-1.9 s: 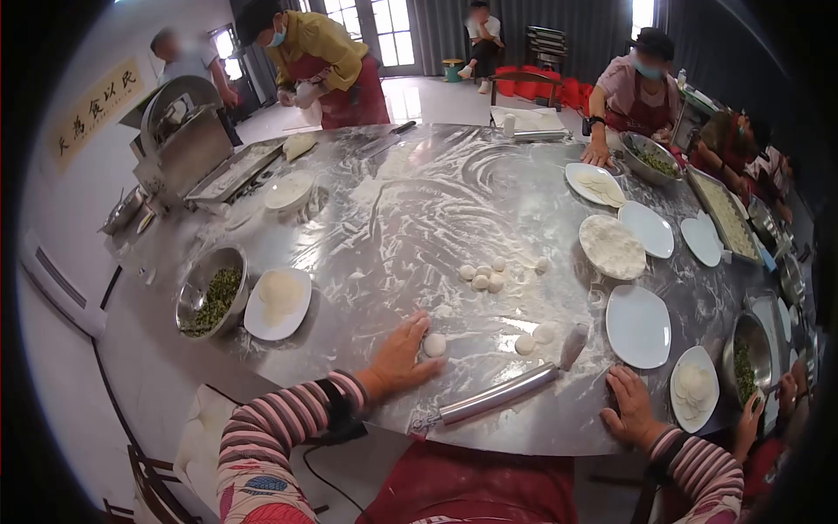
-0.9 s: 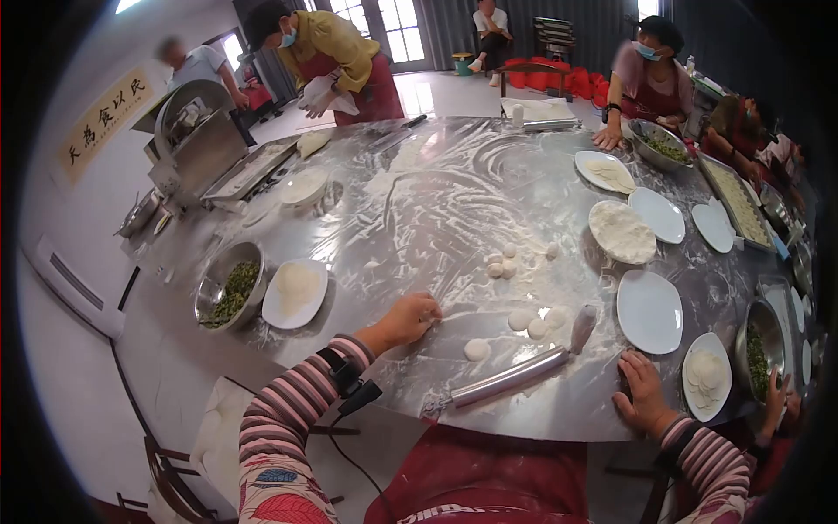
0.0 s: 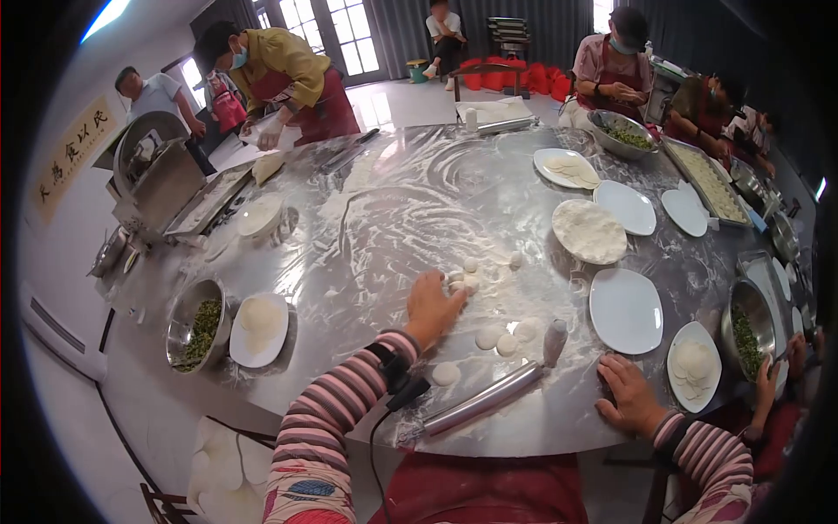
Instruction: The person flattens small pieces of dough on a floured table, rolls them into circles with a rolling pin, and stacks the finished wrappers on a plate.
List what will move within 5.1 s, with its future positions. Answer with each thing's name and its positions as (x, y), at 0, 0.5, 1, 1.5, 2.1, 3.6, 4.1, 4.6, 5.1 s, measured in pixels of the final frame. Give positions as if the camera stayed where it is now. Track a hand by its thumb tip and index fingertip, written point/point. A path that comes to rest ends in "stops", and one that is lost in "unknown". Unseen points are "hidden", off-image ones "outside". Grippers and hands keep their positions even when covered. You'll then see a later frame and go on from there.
small white dough piece: (440, 340) (463, 338) stops
small white dough piece: (457, 287) (388, 342) (378, 363) (410, 362) (448, 359) stops
small white dough piece: hidden hidden hidden hidden hidden (470, 282) (475, 284) (373, 369) (382, 363)
left hand: (464, 292)/(441, 282) (394, 352)/(390, 334) (382, 375)/(375, 347) (417, 354)/(395, 315) (470, 309)/(459, 280) (435, 347)/(418, 311) (480, 289)/(471, 272) (385, 379)/(370, 360) (418, 369)/(398, 327)

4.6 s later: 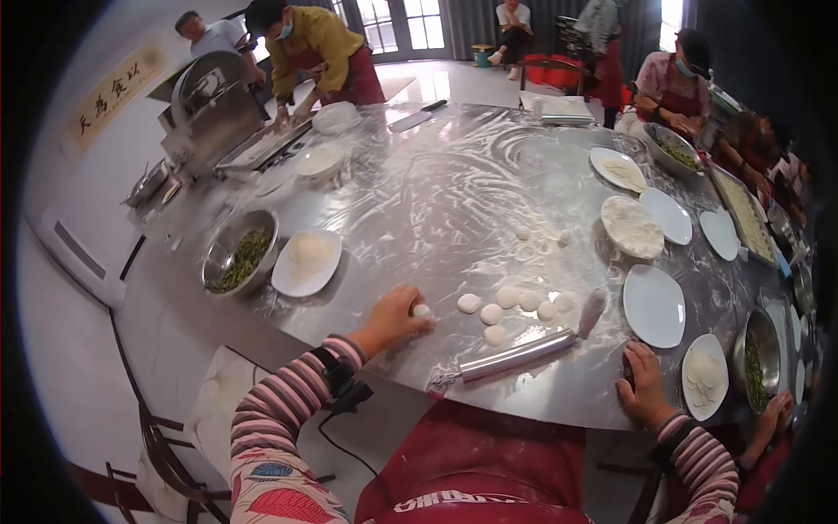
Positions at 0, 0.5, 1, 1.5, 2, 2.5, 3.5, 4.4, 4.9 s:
small white dough piece: (420, 310) (430, 307) (440, 303) (449, 299) (449, 299) hidden hidden hidden hidden
left hand: (430, 322)/(418, 302) (464, 317)/(451, 275) (528, 243)/(525, 230) (422, 303)/(419, 296) (456, 314)/(448, 274) (506, 294)/(498, 264) (544, 249)/(553, 237) (552, 240)/(553, 229) (450, 308)/(451, 300)

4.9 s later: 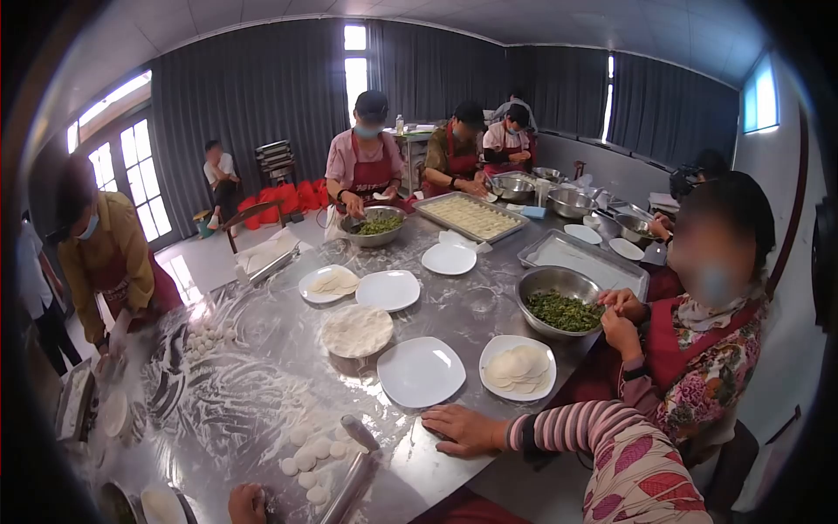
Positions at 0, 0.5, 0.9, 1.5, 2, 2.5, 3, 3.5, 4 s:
left hand: (268, 498)/(265, 491) (267, 494)/(257, 482) (285, 481)/(256, 457) (260, 486)/(243, 467) (249, 489)/(246, 483) (315, 493)/(311, 467) (344, 461)/(344, 432) (263, 510)/(255, 503) outside
right hand: (441, 447)/(427, 421) (442, 447)/(428, 423) (441, 446)/(426, 421) (444, 445)/(430, 419) (435, 448)/(422, 424) (437, 447)/(423, 421) (438, 446)/(425, 421) (458, 433)/(452, 424) (462, 447)/(464, 438)

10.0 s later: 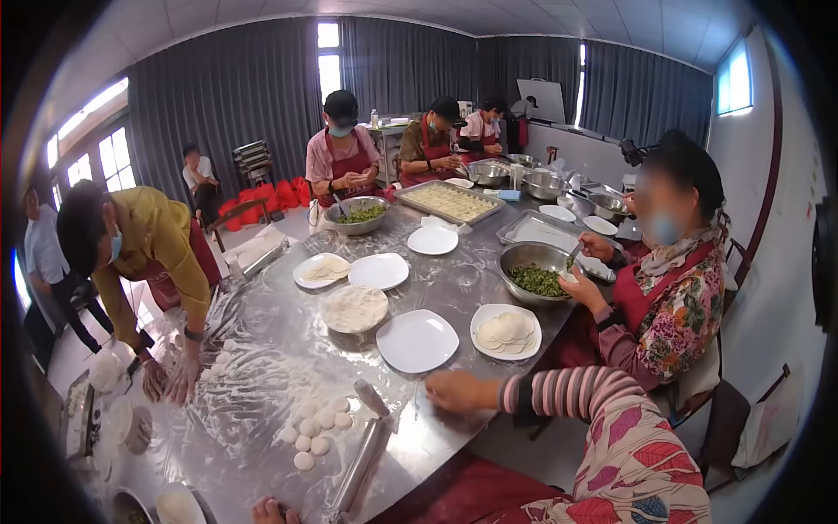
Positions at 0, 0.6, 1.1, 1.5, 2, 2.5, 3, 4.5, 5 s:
empty white square plate: (418, 341) (418, 341) (418, 341) (418, 341) (418, 341) (418, 341) (418, 341) (413, 342) (417, 361)
flat white dough disc: hidden (342, 420) (342, 420) (342, 420) (342, 420) (342, 420) (342, 420) (375, 453) (361, 446)
left hand: (290, 512)/(282, 506) (290, 508)/(281, 501) (289, 507)/(280, 500) (289, 508)/(278, 498) (289, 508)/(278, 497) (285, 503)/(270, 492) (282, 500)/(268, 494) (376, 449)/(366, 453) (360, 445)/(353, 445)
right hand: (430, 396)/(435, 392) (441, 409)/(443, 402) (442, 408)/(443, 401) unknown

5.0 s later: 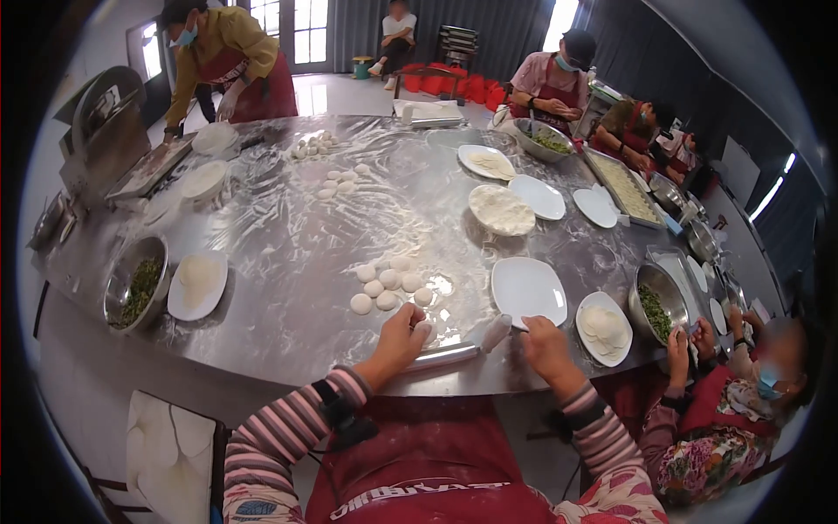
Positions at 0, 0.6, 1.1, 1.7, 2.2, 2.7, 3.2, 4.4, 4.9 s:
metal rolling pin with handle: (436, 356) (423, 370) (424, 370) (417, 353) (419, 351) (420, 354) (422, 363) stops
flat white dough disc: (424, 327) (425, 343) (429, 349) hidden hidden (437, 336) stops
right hand: (521, 340)/(521, 327) (489, 324)/(492, 330) (483, 323)/(493, 326) (468, 293)/(478, 296) (468, 289)/(478, 290) (472, 298)/(483, 298) (478, 312)/(487, 312) (473, 296)/(483, 296) (477, 305)/(488, 305)

